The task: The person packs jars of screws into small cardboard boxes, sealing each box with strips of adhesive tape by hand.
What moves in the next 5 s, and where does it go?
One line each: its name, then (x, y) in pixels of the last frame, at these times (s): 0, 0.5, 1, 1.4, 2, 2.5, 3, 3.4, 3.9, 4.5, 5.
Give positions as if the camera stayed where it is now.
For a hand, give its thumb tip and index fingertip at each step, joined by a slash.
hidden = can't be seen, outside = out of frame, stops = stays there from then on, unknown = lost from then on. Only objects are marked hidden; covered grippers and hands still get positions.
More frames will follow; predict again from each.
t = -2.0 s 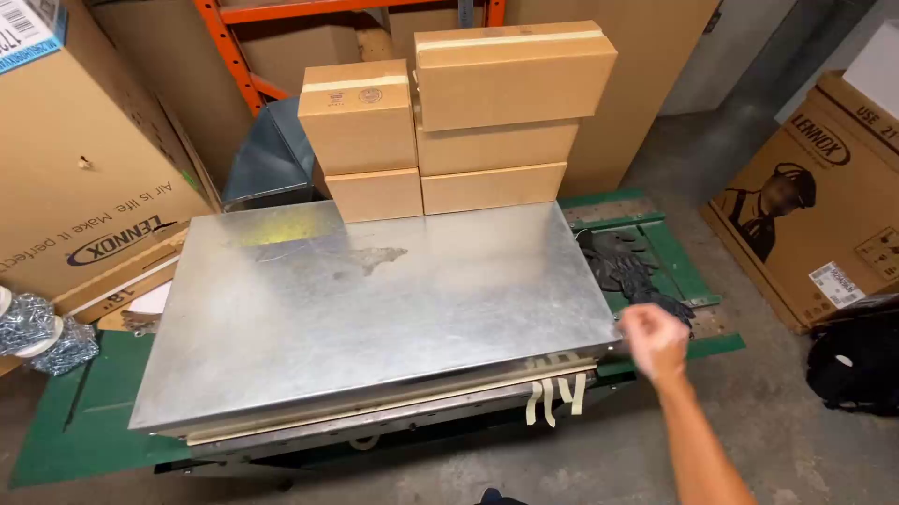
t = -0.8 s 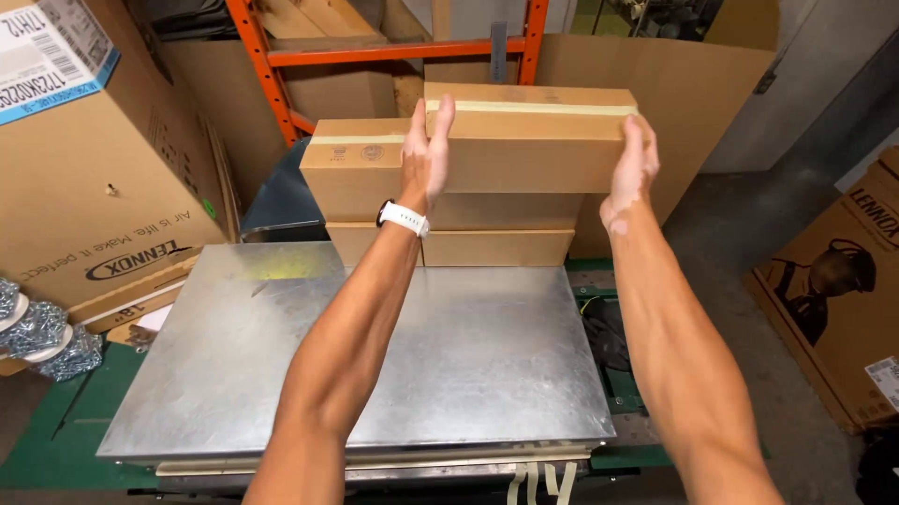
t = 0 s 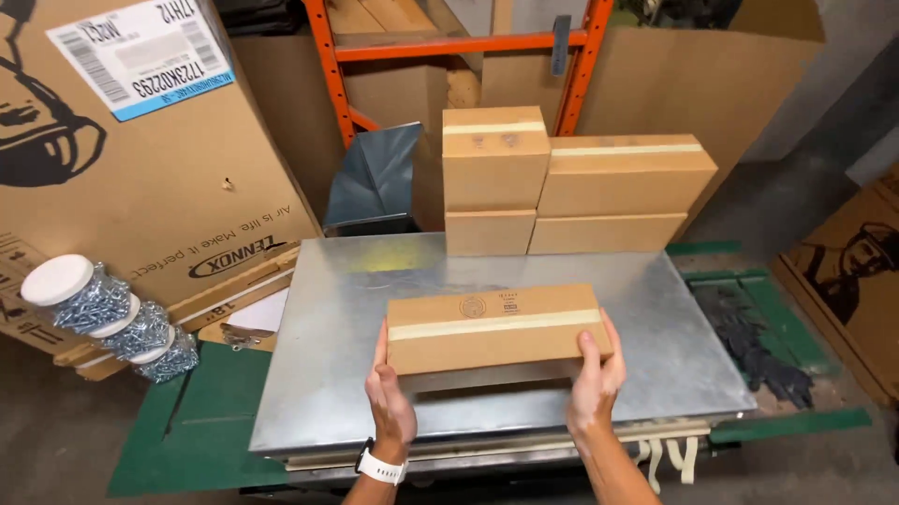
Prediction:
long cardboard box: (496, 334) (490, 355) (484, 348) (481, 347) (478, 348) (490, 347) (482, 343) (455, 349) (449, 351) (510, 335) (510, 335)
long masking tape strip: (494, 324) (468, 344) (430, 347) (426, 350) (407, 353) (423, 343) (515, 309) (637, 290) (816, 275) (352, 496) outside
left hand: (380, 364)/(384, 318) (328, 359)/(378, 342) (383, 362)/(383, 344) (379, 359)/(380, 351) (342, 349)/(349, 344) (374, 348)/(343, 317) (456, 347)/(442, 315) (559, 373)/(526, 306) (561, 376)/(536, 308) (364, 458)/(373, 455) outside
right hand: (588, 331)/(602, 310) (558, 355)/(569, 339) (431, 345)/(430, 335) (404, 351)/(405, 337) (375, 344)/(379, 329) (375, 332)/(372, 331) (601, 251)/(597, 251) (732, 234)/(739, 227) (849, 236)/(862, 229) (339, 401)/(333, 401) (133, 488)/(142, 483)

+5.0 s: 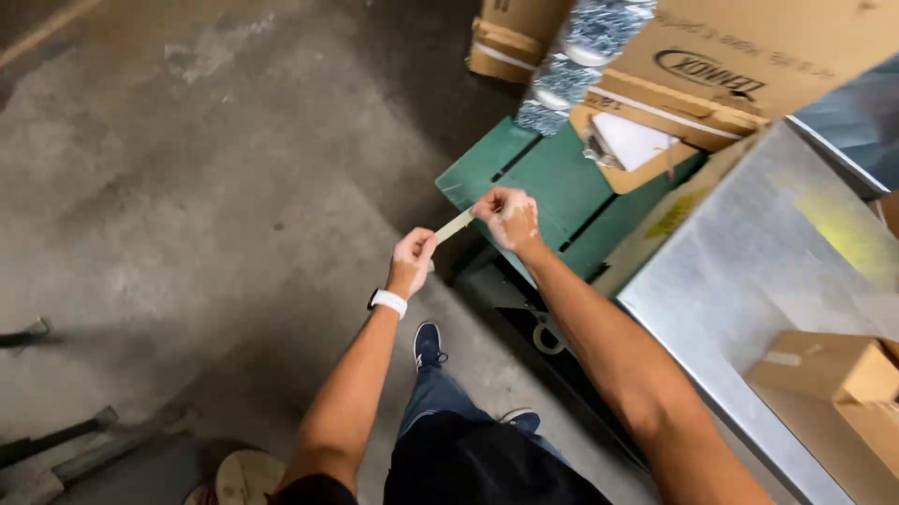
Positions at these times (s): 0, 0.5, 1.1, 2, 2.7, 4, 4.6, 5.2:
long cardboard box: (836, 407) (836, 407) (836, 407) (808, 368) (803, 368) (781, 362) (779, 368) (830, 398)
white-lidded jar of screws: hidden hidden hidden outside outside outside outside (894, 453)
long masking tape strip: (449, 229) (424, 192) (439, 207) stops
left hand: (436, 240)/(437, 242) (431, 210)/(428, 210) (432, 238)/(428, 240) outside outside/(885, 310) (817, 281)/(773, 287) (821, 284)/(779, 287) outside
right hand: (475, 212)/(480, 213) (453, 177)/(458, 177) (520, 274)/(524, 296) outside outside outside (849, 496)/(886, 482) outside

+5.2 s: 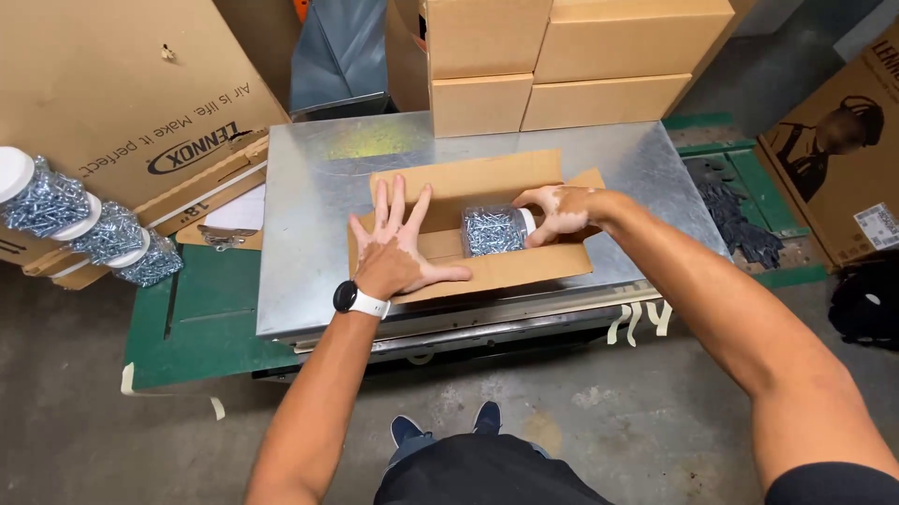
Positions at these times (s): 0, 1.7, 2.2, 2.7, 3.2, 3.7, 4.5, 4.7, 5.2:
long cardboard box: (475, 229) (485, 235) (489, 236) (493, 237) (500, 218) (470, 196) (513, 217) (514, 215) (515, 223)
white-lidded jar of screws: (499, 230) (126, 292) (142, 309) (136, 302) stops
left hand: (474, 276)/(428, 189) (516, 290)/(503, 268) unknown
right hand: (526, 251)/(519, 207) (141, 303)/(84, 267) (162, 308)/(109, 297) (140, 293)/(107, 258) (587, 191)/(620, 157) (648, 198)/(592, 170) (594, 190)/(585, 199) (575, 198)/(582, 197) (404, 234)/(387, 201)

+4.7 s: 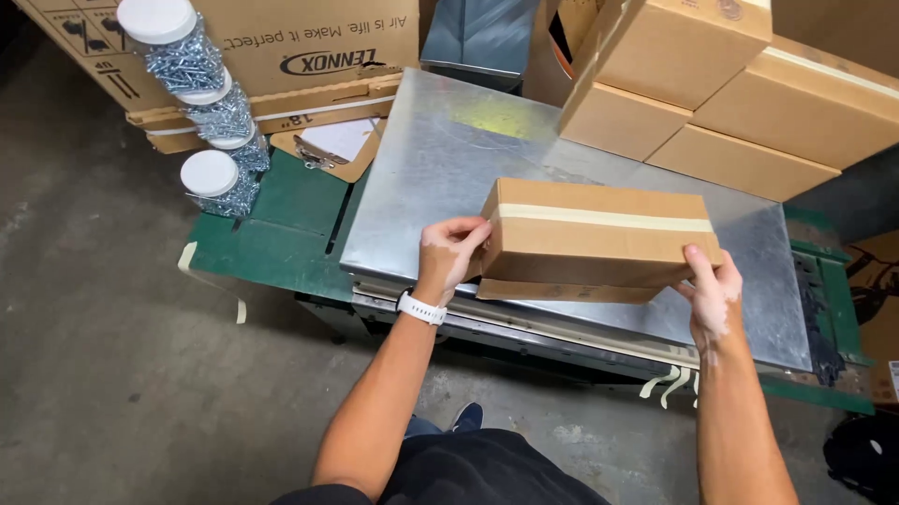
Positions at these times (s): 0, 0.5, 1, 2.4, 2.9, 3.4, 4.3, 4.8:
long cardboard box: (597, 238) (605, 247) (597, 252) (554, 232) (583, 249) stops
long masking tape strip: (601, 217) (617, 229) (599, 226) outside (541, 293) (191, 345) (213, 282) (221, 274)
left hand: (490, 226)/(488, 224) (467, 209)/(476, 210) (522, 220)/(493, 163) (617, 259)/(601, 201) (522, 236)/(532, 233) (233, 309)/(246, 307) (250, 286)/(256, 286) (268, 296)/(266, 290)
right hand: (692, 247)/(693, 248) (530, 220)/(529, 182) (507, 179)/(504, 174) outside (521, 190)/(522, 181) (215, 270)/(221, 266) (231, 253)/(234, 250) (220, 267)/(235, 257)

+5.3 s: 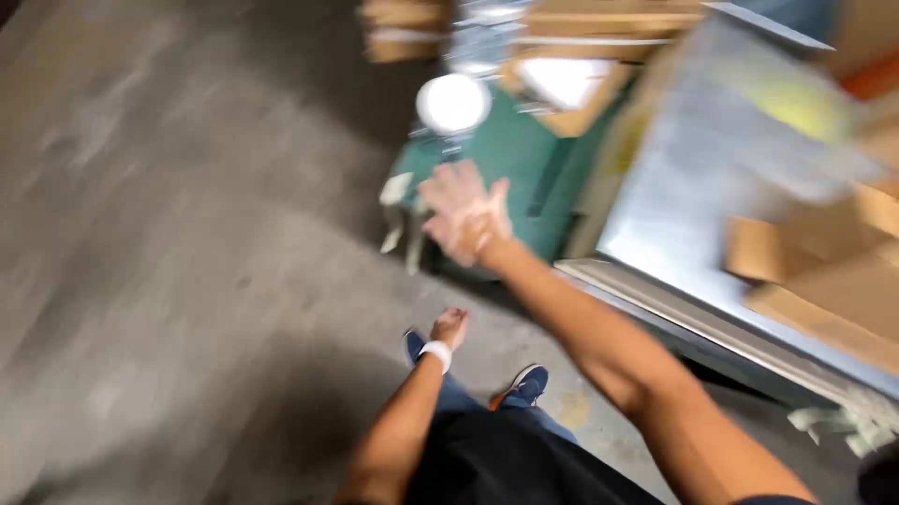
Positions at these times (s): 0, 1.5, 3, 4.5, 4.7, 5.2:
long cardboard box: (829, 274) outside outside outside stops
left hand: (473, 306)/(469, 308) outside (856, 352)/(841, 284) outside outside outside
right hand: (437, 223)/(437, 186) outside outside outside outside outside

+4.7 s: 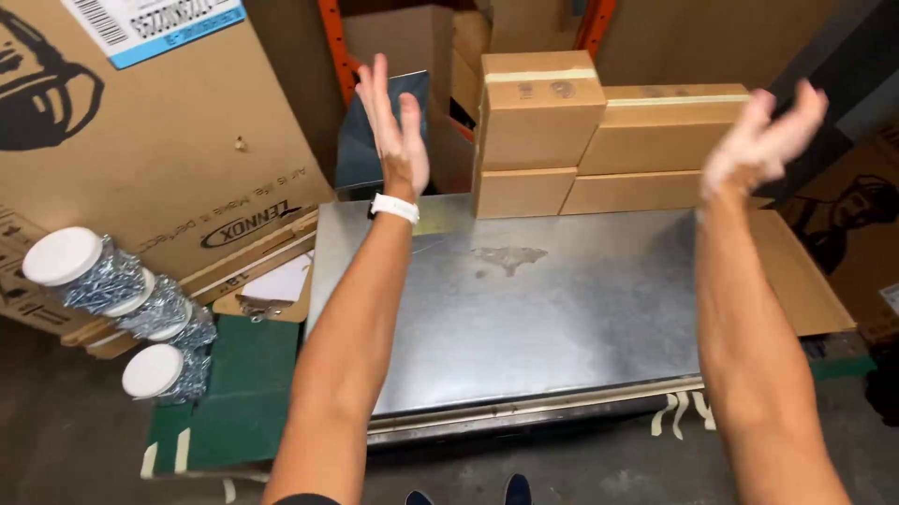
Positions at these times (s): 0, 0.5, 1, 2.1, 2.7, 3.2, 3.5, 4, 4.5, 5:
small cardboard box: (539, 109) (529, 105) (550, 126) (494, 280) (486, 313) (507, 294) (511, 296) (517, 288) (527, 290) (492, 323)
shorter masking tape strip: (539, 76) (531, 75) (549, 111) (497, 268) (470, 312) (495, 270) (564, 257) (644, 287) (720, 349) (373, 495)
left hand: (396, 100)/(376, 65) (497, 73)/(467, 71) (508, 134)/(484, 101) (466, 320)/(456, 316) (439, 327)/(442, 330) (518, 318)/(459, 274) (476, 280)/(487, 253) (509, 288)/(488, 249) (535, 300)/(507, 257) (367, 423)/(371, 417)
right hand: (772, 111)/(809, 102) (588, 71)/(595, 62) (590, 141)/(609, 89) (522, 239)/(529, 224) (476, 279)/(465, 252) (479, 273)/(475, 269) (562, 205)/(564, 196) (743, 274)/(753, 273) (706, 305)/(707, 282) (345, 391)/(342, 386)

